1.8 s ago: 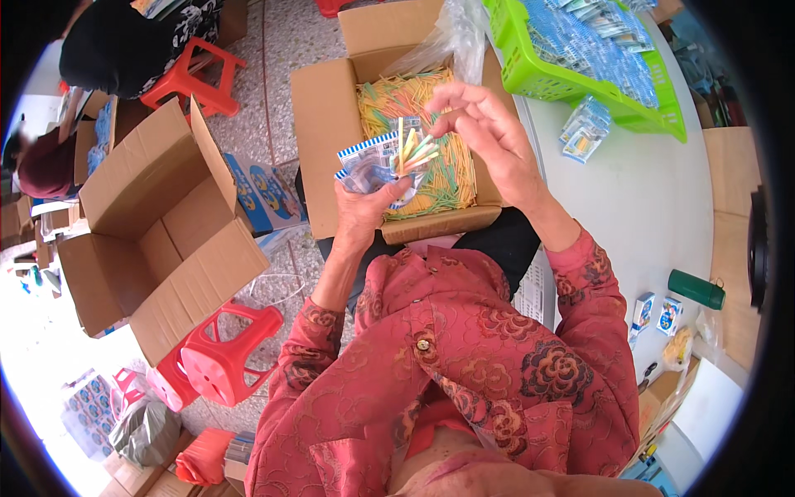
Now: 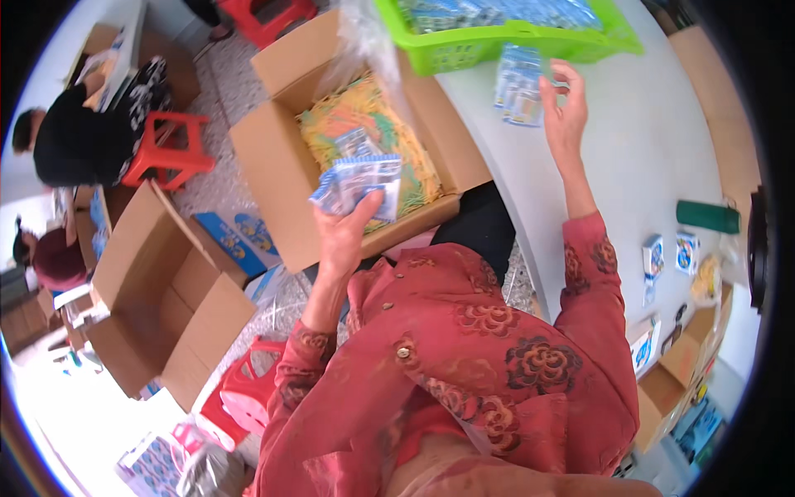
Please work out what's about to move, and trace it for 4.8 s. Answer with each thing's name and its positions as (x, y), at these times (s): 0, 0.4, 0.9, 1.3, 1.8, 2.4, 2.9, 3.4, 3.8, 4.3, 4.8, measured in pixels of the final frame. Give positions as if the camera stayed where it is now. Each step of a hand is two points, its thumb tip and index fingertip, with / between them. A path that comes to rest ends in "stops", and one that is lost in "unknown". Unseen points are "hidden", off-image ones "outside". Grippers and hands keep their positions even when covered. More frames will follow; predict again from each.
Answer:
stack of blue-striped plastic pouches: (348, 185) (336, 199) (316, 212) (292, 213) (274, 228) (281, 219) (283, 215) (288, 217) (294, 225) (309, 224) (318, 225)
blue-striped plastic pouch: hidden (372, 200) (337, 206) (314, 202) (295, 213) (306, 206) (309, 202) (314, 203) (320, 214) (334, 214) (341, 225)
bunch of yellow and orange sticks: hidden hidden hidden hidden hidden hidden hidden (378, 131) (394, 200) (339, 149) (334, 181)
left hand: (374, 195)/(364, 177) (371, 203)/(358, 183) (347, 210)/(341, 201) (322, 206)/(308, 197) (305, 219)/(289, 207) (311, 209)/(299, 202) (313, 206)/(303, 199) (320, 213)/(304, 199) (325, 218)/(314, 211) (337, 220)/(329, 213) (346, 221)/(338, 213)
right hand: (544, 79)/(553, 71) (373, 184)/(381, 167) (347, 196)/(335, 176) (334, 172)/(328, 158) (375, 129)/(377, 130) (375, 128)/(374, 125) (368, 126)/(370, 124) (365, 123)/(377, 119) (391, 205)/(394, 205) (329, 164)/(327, 161) (329, 203)/(326, 195)

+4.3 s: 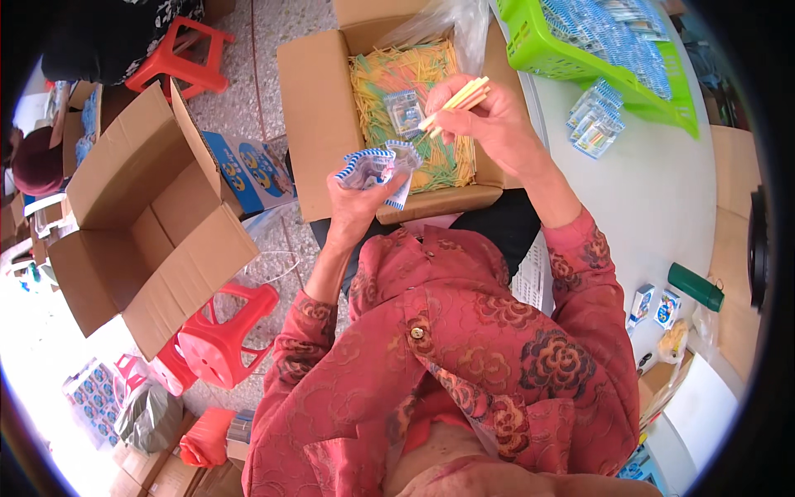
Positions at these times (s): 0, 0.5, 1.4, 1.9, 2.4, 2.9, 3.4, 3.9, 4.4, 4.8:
stack of blue-striped plastic pouches: (364, 170) (375, 174) (371, 158) (365, 158) (391, 160) (407, 153) (396, 158) (383, 164) (375, 167) (369, 180)
blue-striped plastic pouch: (401, 169) (405, 182) (424, 156) (418, 152) (567, 125) (592, 145) (592, 152) stops
blue-striped plastic pouch: hidden hidden hidden hidden hidden hidden (434, 172) (418, 182) (411, 183) (399, 197)
bunch of yellow and orange sticks: (455, 106) (437, 136) (424, 133) (419, 123) hidden hidden hidden hidden hidden hidden
left hand: (398, 175)/(390, 166) (408, 181)/(402, 169) (418, 165)/(412, 148) (417, 168)/(411, 145) (406, 157)/(413, 147) (429, 163)/(429, 146) (430, 169)/(427, 152) (418, 186)/(413, 163) (411, 183)/(399, 166) (403, 190)/(393, 180)
right hand: (438, 116)/(433, 111) (421, 157)/(421, 147) (437, 126)/(413, 114) (452, 144)/(437, 131) (594, 124)/(589, 112) (614, 131)/(623, 122) (436, 161)/(443, 151) (432, 163)/(431, 151) (433, 186)/(427, 163) (408, 190)/(404, 174)

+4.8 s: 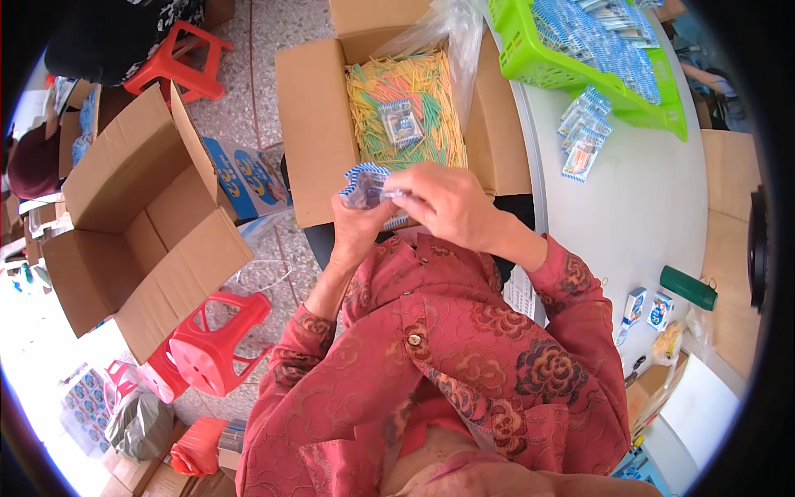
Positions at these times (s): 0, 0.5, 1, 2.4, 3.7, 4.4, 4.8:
stack of blue-striped plastic pouches: (364, 186) (327, 176) (325, 168) (330, 178) stops
blue-striped plastic pouch: (394, 203) (365, 178) (364, 170) (368, 182) stops
blue-striped plastic pouch: (401, 123) (401, 123) (401, 123) (394, 129) (380, 152) stops
left hand: (397, 196)/(388, 186) (366, 178)/(351, 165) (365, 170)/(351, 158) (368, 183)/(353, 170) (372, 183)/(359, 172) stops
right hand: (402, 195)/(398, 180) (426, 98)/(425, 97) (409, 131)/(419, 123) (395, 141)/(407, 128) (409, 129)/(413, 123) (406, 131)/(406, 125) (408, 132)/(414, 129)

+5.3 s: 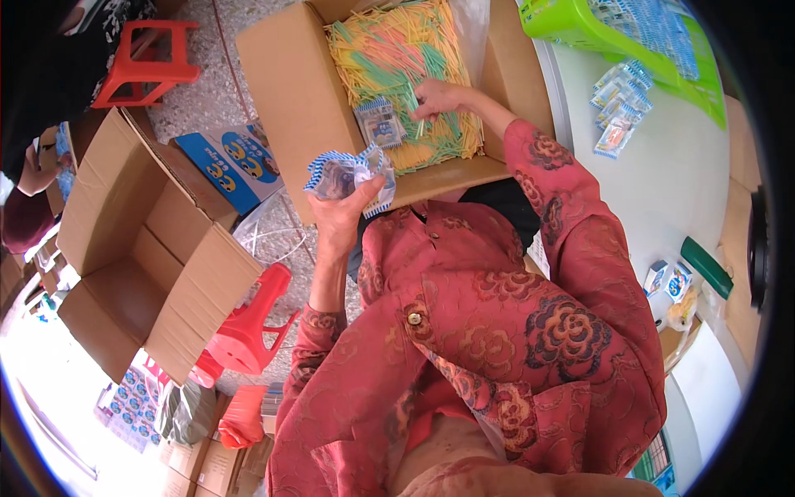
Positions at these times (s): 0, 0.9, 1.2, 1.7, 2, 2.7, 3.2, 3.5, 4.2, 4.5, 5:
stack of blue-striped plastic pouches: (334, 176) (375, 175) (376, 182) (380, 189) (383, 198) (382, 194) (386, 185) (392, 181) (381, 177) stops
blue-striped plastic pouch: (378, 178) (413, 189) (415, 192) (421, 199) (428, 207) (433, 202) (433, 199) (427, 190) (431, 186) stops
bunch of green sticks: (416, 109) (451, 140) (456, 142) (459, 144) (460, 146) (488, 218) (466, 179) (454, 151) (463, 144) (466, 144) (476, 140)
left hand: (377, 179)/(359, 168) (414, 186)/(400, 172) (417, 193)/(403, 179) (422, 199)/(408, 183) (430, 205)/(416, 186) (434, 207)/(413, 179) (428, 201)/(410, 178) (422, 191)/(417, 175) (425, 191)/(414, 174) stops
right hand: (411, 117)/(421, 113) (440, 148)/(429, 138) (443, 151)/(435, 144) (443, 152)/(439, 139) (445, 155)/(441, 138) (453, 207)/(466, 204) (453, 191)/(457, 175) (443, 163)/(445, 148) (454, 156)/(449, 143) (463, 146)/(454, 140) (472, 144)/(464, 135)

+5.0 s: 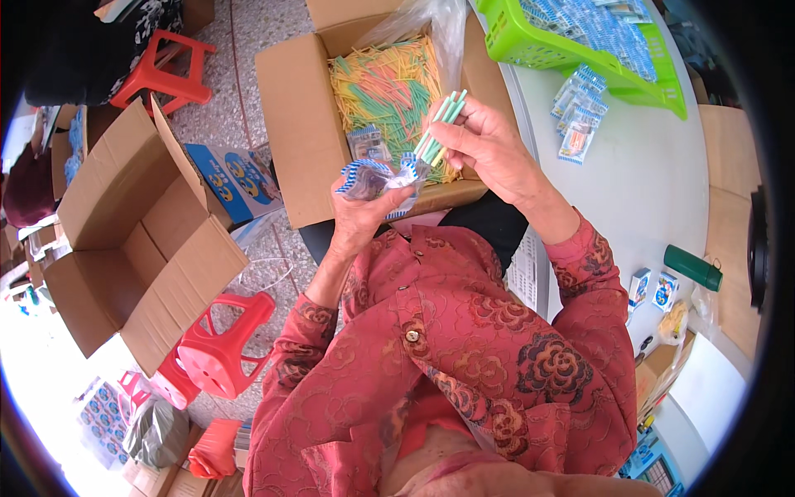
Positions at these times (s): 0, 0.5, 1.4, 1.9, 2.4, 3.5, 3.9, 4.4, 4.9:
stack of blue-striped plastic pouches: (364, 180) (366, 184) (360, 171) (344, 169) (344, 169) (342, 163) (341, 177) (311, 162) (286, 175)
blue-striped plastic pouch: (409, 180) (406, 183) (406, 169) (397, 164) (398, 166) (388, 145) (383, 159) (352, 140) (322, 145)
bunch of green sticks: (440, 128) (437, 135) (423, 152) (403, 140) (395, 148) hidden hidden hidden hidden
left hand: (406, 190)/(393, 176) (407, 192)/(392, 177) (400, 177)/(392, 165) (384, 171)/(374, 154) (386, 173)/(376, 156) (382, 169)/(371, 151) (380, 179)/(369, 169) (356, 158)/(340, 142) (330, 163)/(314, 146)
right hand: (436, 129)/(431, 126) (431, 137)/(428, 134) (434, 136)/(413, 98) (420, 131)/(411, 104) (391, 136)/(389, 128) (402, 150)/(410, 137) (409, 169)/(407, 136) (380, 132)/(380, 116) (408, 113)/(408, 108)

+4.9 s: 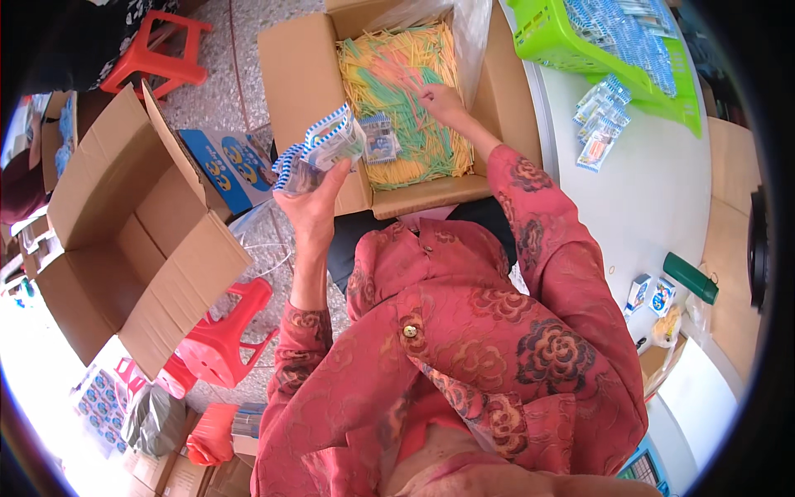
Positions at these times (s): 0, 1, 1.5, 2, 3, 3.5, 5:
stack of blue-striped plastic pouches: (296, 171) (322, 167) (359, 184) (380, 209) (386, 199) (386, 197) (386, 185)
blue-striped plastic pouch: (335, 139) (370, 143) (404, 168) (415, 196) (422, 189) (426, 182) (448, 179)
few pale pink sticks: hidden hidden (475, 128) (475, 189) (475, 187) (473, 170) (479, 183)
left hand: (345, 160)/(327, 140) (365, 164)/(348, 150) (389, 184)/(374, 170) (411, 205)/(400, 189) (423, 202)/(410, 185) (422, 198)/(411, 181) (430, 198)/(417, 178)
right hand: (419, 101)/(419, 95) (408, 85)/(414, 86) (473, 129)/(468, 121) (470, 199)/(470, 189) (474, 193)/(479, 185) (478, 176)/(480, 167) (496, 168)/(496, 160)

